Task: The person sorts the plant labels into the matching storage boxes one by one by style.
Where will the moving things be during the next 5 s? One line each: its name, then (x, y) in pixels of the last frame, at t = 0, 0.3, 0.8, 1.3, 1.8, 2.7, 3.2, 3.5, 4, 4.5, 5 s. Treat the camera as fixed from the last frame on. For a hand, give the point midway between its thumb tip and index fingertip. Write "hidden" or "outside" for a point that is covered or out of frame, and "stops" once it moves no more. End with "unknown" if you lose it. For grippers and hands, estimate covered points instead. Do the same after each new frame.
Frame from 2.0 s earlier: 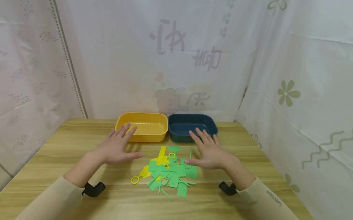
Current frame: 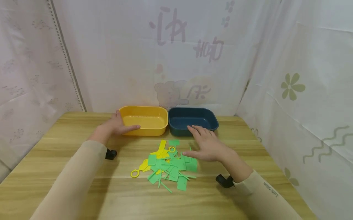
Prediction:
green plant label: (153, 160) (153, 160) (153, 160) (153, 160) (153, 160) (153, 160) (153, 160) (153, 154) (159, 136) (171, 110) (183, 107)
right hand: (192, 139) (189, 139) (190, 140) (190, 140) (188, 143) (176, 159) (175, 158) (176, 153) (182, 136) (192, 114) (201, 111)

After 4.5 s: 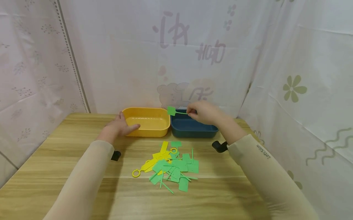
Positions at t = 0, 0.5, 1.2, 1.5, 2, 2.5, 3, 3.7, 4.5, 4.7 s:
green plant label: (173, 111) (185, 108) (197, 116) (192, 126) stops
right hand: (194, 116) (203, 113) (214, 120) (213, 119) (211, 119) (196, 123) (180, 141) (171, 161) (172, 167) (172, 166)

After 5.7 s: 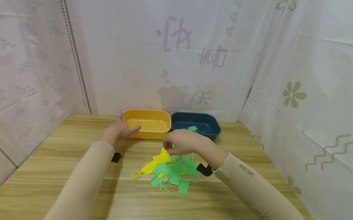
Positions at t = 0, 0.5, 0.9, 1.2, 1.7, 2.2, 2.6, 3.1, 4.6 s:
green plant label: (174, 157) (180, 133) (190, 121) (196, 123) (198, 133) hidden hidden hidden hidden
right hand: (174, 150) (183, 128) (194, 116) (201, 116) (207, 119) (205, 120) (199, 124) (185, 135) (172, 161)

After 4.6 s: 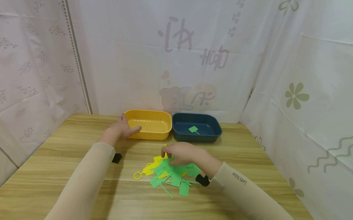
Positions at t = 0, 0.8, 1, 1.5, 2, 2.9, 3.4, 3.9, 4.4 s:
green plant label: (167, 164) (172, 145) (176, 134) (188, 122) (202, 124) (195, 134) stops
right hand: (173, 162) (181, 143) (186, 133) (198, 121) (211, 123) (214, 127) (207, 127) (186, 134) (170, 151)

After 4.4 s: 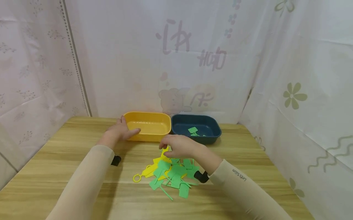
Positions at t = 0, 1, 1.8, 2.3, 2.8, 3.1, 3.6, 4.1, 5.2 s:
green plant label: (176, 170) hidden hidden (168, 168) (171, 144) (184, 121) (198, 122) (200, 136) (200, 136)
right hand: (169, 152) (166, 170) (170, 169) (175, 165) (182, 142) (195, 121) (208, 121) (209, 122) (194, 140)

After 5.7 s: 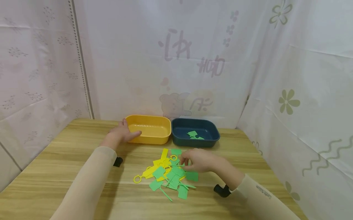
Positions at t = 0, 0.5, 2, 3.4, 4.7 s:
green plant label: (175, 181) (175, 181) (171, 168) (188, 117) (203, 133)
right hand: (189, 167) (196, 185) (189, 168) (203, 125) (213, 129)

